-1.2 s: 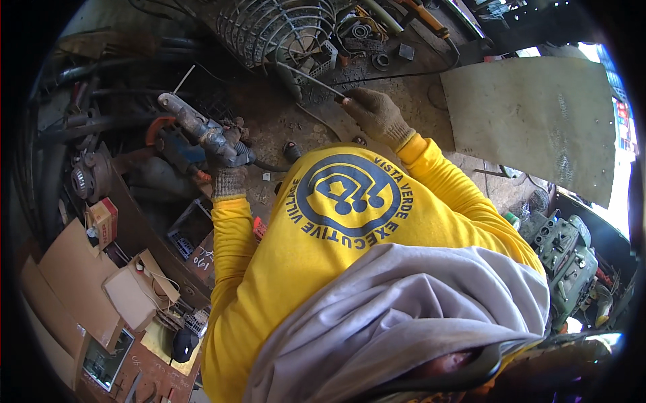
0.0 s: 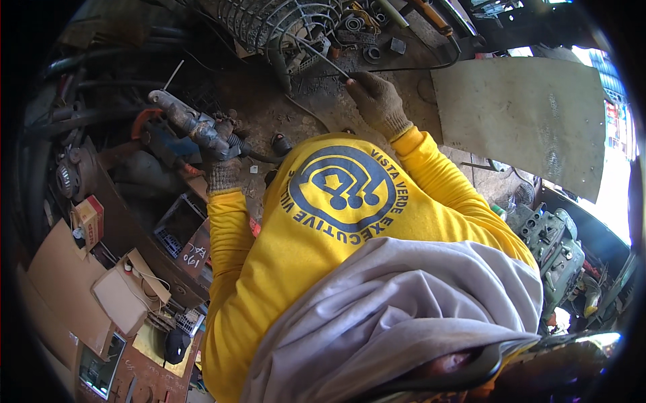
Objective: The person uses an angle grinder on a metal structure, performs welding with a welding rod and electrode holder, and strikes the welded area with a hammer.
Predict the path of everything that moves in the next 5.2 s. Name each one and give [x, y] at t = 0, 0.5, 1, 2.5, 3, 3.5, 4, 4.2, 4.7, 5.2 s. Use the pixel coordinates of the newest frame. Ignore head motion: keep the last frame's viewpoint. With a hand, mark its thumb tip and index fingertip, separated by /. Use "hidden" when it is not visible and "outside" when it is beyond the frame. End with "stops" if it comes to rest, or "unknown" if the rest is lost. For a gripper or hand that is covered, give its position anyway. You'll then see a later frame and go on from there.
electrode holder with clamped electrode: [192, 123] [197, 118] [215, 112] [233, 90] [145, 68] [211, 77] [236, 70] [244, 67] [255, 69] [266, 71]
long thin welding rod: [323, 57] [345, 44] [327, 32] [329, 29] [322, 24] [294, 16] [335, 25] stops
left hand: [237, 140]/[229, 121] [223, 121]/[227, 108] [247, 113]/[243, 110] [260, 113]/[263, 111] [173, 82]/[189, 71] [238, 91]/[229, 90] [250, 90]/[255, 96] [257, 90]/[258, 92] [253, 92]/[263, 91] [267, 97]/[270, 94]
right hand: [349, 83]/[350, 80] [367, 75]/[366, 69] [350, 54]/[351, 39] [351, 62]/[350, 46] [339, 49]/[338, 36] [315, 40]/[314, 27] [357, 58]/[358, 43] stops

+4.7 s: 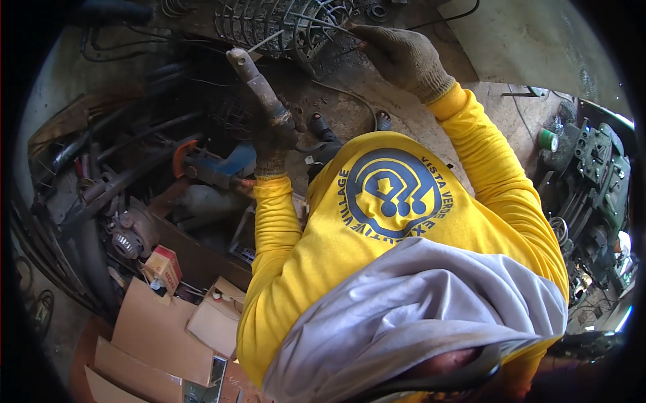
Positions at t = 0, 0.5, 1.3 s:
electrode holder with clamped electrode: [260, 90] [272, 83] [238, 119]
long thin welding rod: [320, 22] [323, 23] [307, 33]
left hand: [270, 113]/[279, 106] [286, 108]/[287, 103] [279, 128]/[271, 122]
right hand: [362, 47]/[354, 30] [364, 50]/[357, 34] [348, 64]/[339, 43]

